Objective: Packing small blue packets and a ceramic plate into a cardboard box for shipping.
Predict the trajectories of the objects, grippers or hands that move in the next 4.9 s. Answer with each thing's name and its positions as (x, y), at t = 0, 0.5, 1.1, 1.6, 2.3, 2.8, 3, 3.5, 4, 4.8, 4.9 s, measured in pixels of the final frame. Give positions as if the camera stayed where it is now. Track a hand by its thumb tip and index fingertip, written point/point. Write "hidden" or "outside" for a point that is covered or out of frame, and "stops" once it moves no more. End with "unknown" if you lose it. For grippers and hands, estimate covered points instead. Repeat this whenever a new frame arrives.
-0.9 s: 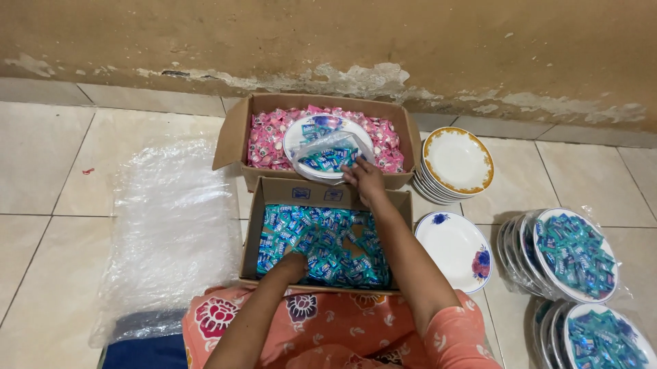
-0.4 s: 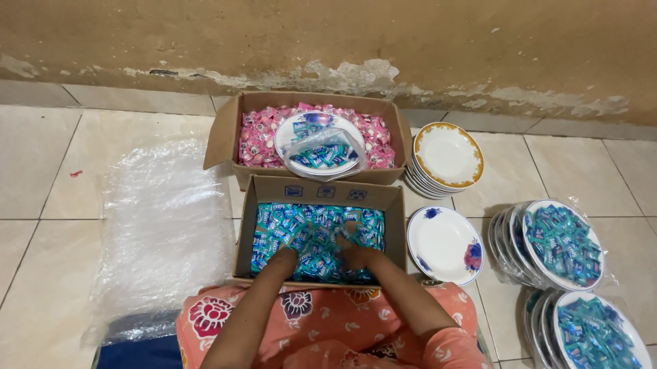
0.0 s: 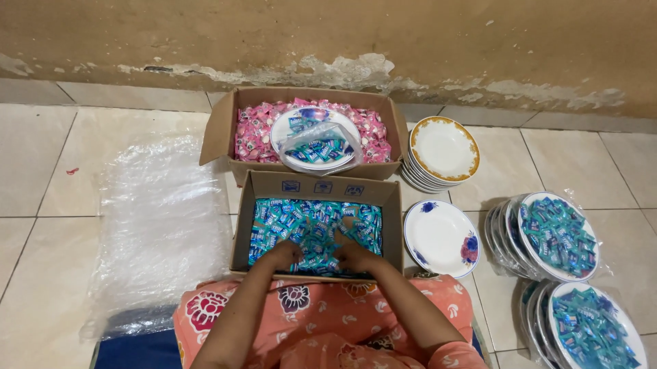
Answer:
handful of blue packets: hidden (297, 246) (309, 150) hidden hidden hidden hidden hidden hidden hidden hidden
handful of blue packets: hidden hidden hidden (352, 234) (349, 199) (338, 155) hidden hidden hidden hidden hidden
handful of blue packets: hidden hidden hidden hidden hidden hidden hidden hidden (345, 236) (359, 203) (354, 191)
left hand: (300, 257)/(301, 261) (299, 234)/(302, 234) (317, 146)/(301, 151) (308, 256)/(309, 241) (299, 273)/(300, 261) (298, 271)/(297, 269) (297, 270)/(294, 264) (298, 276)/(300, 271) (297, 250)/(299, 248) (293, 246)/(295, 236) (292, 244)/(294, 234)
right hand: (337, 267)/(334, 261) (347, 231)/(348, 230) (347, 254)/(341, 250) (347, 243)/(346, 239) (343, 198)/(342, 192) (342, 158)/(344, 145) (336, 181)/(335, 171) (335, 277)/(325, 270) (341, 245)/(339, 231) (354, 208)/(356, 192) (353, 195)/(358, 181)

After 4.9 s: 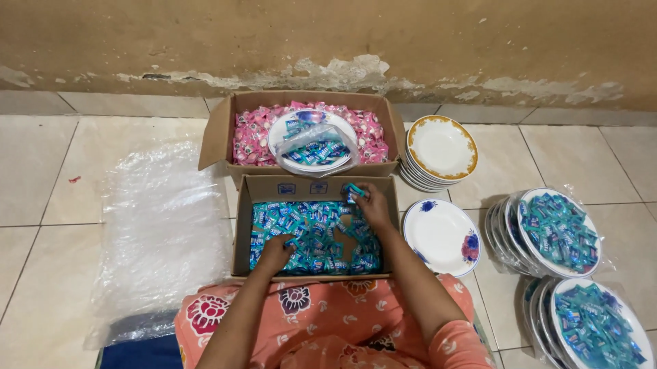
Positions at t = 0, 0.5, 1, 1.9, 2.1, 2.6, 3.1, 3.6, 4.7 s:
handful of blue packets: (353, 192) (332, 155) hidden hidden hidden hidden hidden hidden hidden
handful of blue packets: (291, 243) (296, 245) (301, 217) (308, 157) hidden hidden hidden hidden hidden
left hand: (294, 246)/(296, 236) (299, 247)/(294, 239) (307, 221)/(298, 216) (309, 162)/(304, 149) (316, 223)/(318, 214) (290, 267)/(287, 254) (290, 261)/(290, 258) (295, 240)/(296, 232) (293, 253)/(297, 243)
right hand: (352, 196)/(357, 182) (332, 164)/(332, 147) (335, 276)/(324, 267) (336, 274)/(328, 268) (338, 271)/(335, 267) (337, 275)/(337, 269) (334, 259)/(335, 256) (340, 187)/(345, 180) (335, 276)/(330, 277)

